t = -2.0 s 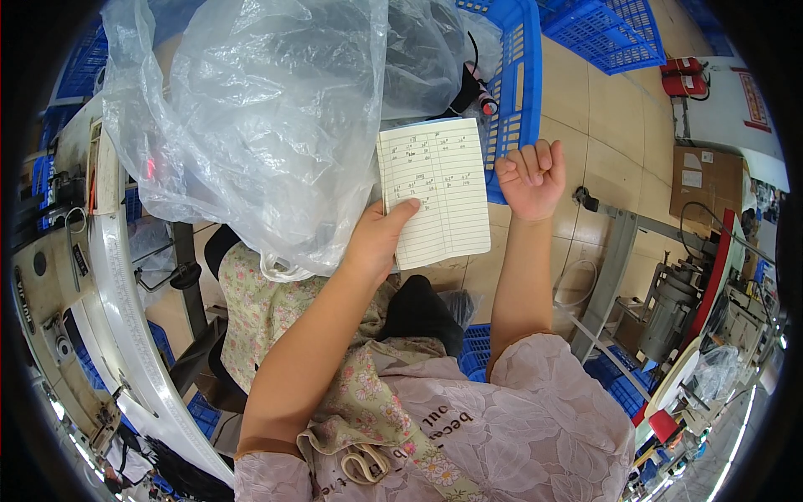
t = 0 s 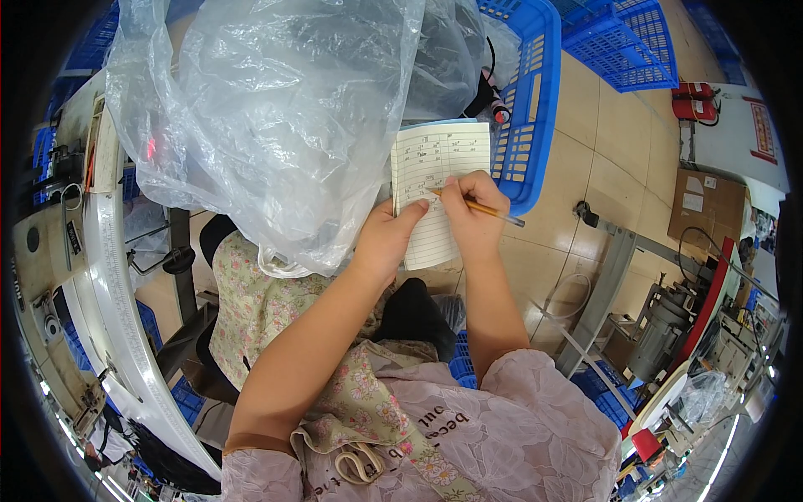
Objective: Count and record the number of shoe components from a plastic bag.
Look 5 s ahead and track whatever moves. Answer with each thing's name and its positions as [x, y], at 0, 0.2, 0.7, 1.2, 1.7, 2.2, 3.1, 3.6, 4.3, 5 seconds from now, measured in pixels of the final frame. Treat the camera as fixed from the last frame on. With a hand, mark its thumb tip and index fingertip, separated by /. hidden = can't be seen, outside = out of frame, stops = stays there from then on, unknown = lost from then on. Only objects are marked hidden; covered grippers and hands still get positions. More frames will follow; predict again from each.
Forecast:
orange pen: [477, 207] [477, 207] [478, 209] [481, 208] [485, 207] [489, 208] [521, 196] [522, 192] [522, 193] [482, 213]
right hand: [447, 180]/[457, 197] [446, 180]/[456, 197] [448, 181]/[458, 196] [449, 182]/[458, 196] [454, 181]/[460, 195] [456, 182]/[463, 197] [523, 174]/[519, 185] [541, 172]/[530, 184] [541, 173]/[530, 183] [443, 188]/[454, 202]

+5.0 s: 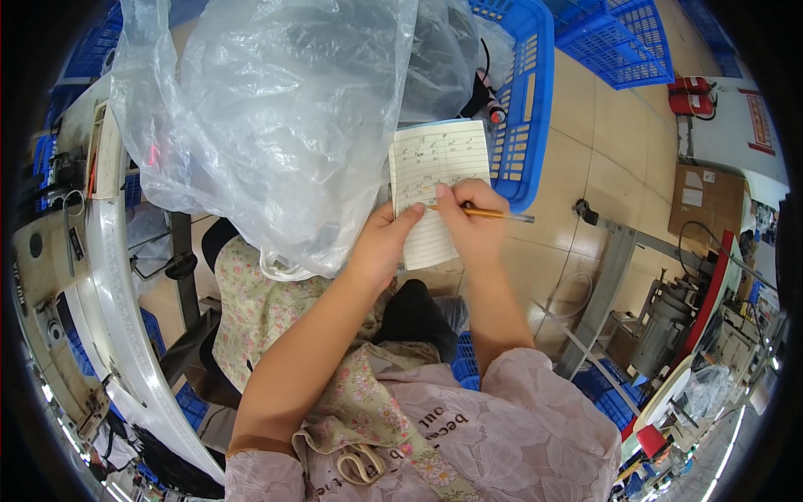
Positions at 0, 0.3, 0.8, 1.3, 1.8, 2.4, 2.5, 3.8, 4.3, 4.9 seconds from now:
orange pen: [479, 212] [465, 209] [491, 210] [523, 199] [522, 200] [519, 201] [519, 201] [536, 201] [540, 196] [553, 203]
right hand: [441, 189]/[451, 202] [426, 185]/[435, 199] [457, 181]/[461, 195] [507, 167]/[499, 185] unknown

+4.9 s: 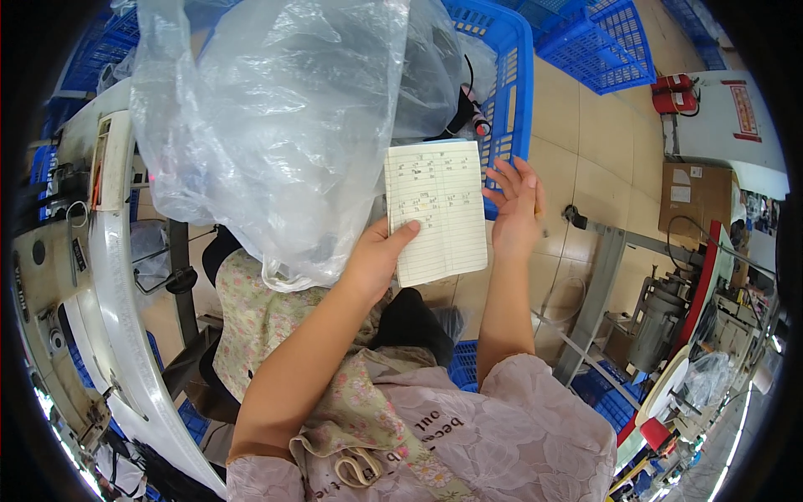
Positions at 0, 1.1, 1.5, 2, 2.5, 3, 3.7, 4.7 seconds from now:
small lined notebook: [437, 211] [503, 363] [450, 353] [441, 346] [445, 346] [435, 344] [437, 234] [409, 243]
orange pen: [537, 207] [438, 291] [399, 274] [398, 268] [391, 270] [386, 268] [498, 245] hidden
left hand: [415, 221]/[424, 218] [364, 272]/[393, 238] [340, 260]/[364, 207] [345, 257]/[366, 212] [348, 257]/[371, 219] [352, 254]/[375, 221] [395, 285]/[402, 237] [378, 263]/[387, 235]
right hand: [526, 174]/[518, 159] [503, 322]/[455, 305] [427, 331]/[415, 306] [425, 306]/[416, 293] [440, 291]/[421, 297] [437, 289]/[415, 296] [461, 241]/[462, 191] unknown

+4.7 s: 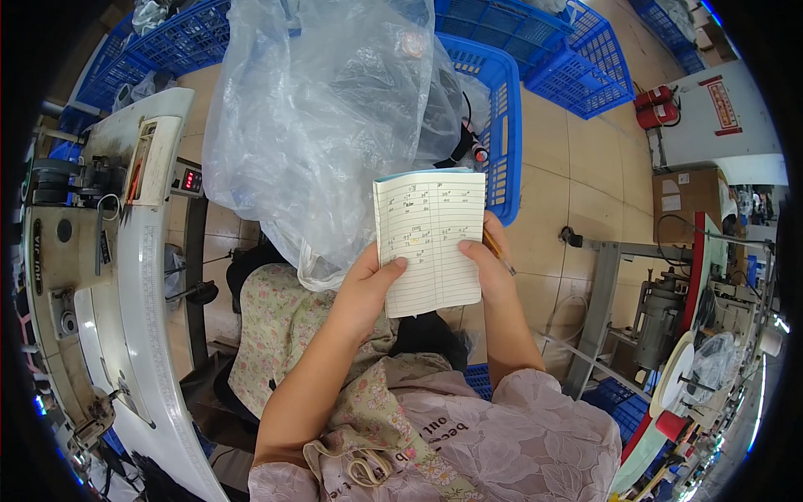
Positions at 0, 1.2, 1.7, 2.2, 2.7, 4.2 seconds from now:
small lined notebook: [429, 243] [432, 240] [434, 240] [434, 241] [499, 216] hidden
orange pen: hidden [496, 245] [498, 248] [498, 248] [547, 235] hidden
large clear plastic bag: [330, 128] [330, 128] [330, 128] [330, 128] [313, 110] [543, 77]
white plastic bag with black components: [333, 238] [333, 238] [333, 238] [333, 238] [333, 238] [322, 157]
left hand: [404, 260]/[410, 239] [403, 256]/[410, 237] [404, 256]/[410, 238] [403, 257]/[410, 238] [345, 217]/[299, 160] [355, 219]/[313, 179]

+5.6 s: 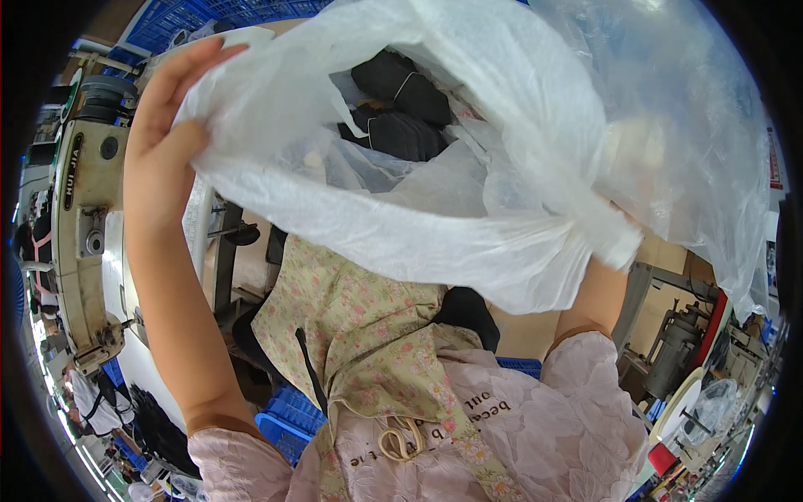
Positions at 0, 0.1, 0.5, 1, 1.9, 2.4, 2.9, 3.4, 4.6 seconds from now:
small lined notebook: hidden hidden hidden hidden [425, 150] [579, 154] [552, 143] hidden hidden
orange pen: hidden hidden hidden hidden [467, 151] [620, 192] hidden hidden hidden
large clear plastic bag: [671, 132] [661, 131] [681, 132] [644, 141] [388, 92] [361, 83] [355, 56] [348, 63] [348, 69]
white plastic bag with black components: [408, 157] [393, 160] [396, 153] [446, 140] [436, 213] stops
left hand: [197, 134]/[219, 43] [192, 166]/[203, 68] [203, 133]/[205, 46] [270, 160]/[309, 115] [279, 154]/[280, 103] [239, 133]/[241, 111] [180, 51]/[185, 34] [169, 76]/[170, 56] [171, 89]/[185, 69]
right hand: [627, 146]/[631, 143] [628, 145]/[632, 141] [625, 152]/[629, 149] [619, 164]/[624, 161] [451, 151]/[467, 132] [606, 180]/[625, 163] [551, 157]/[559, 143] [529, 175]/[535, 170] [524, 181]/[522, 175]

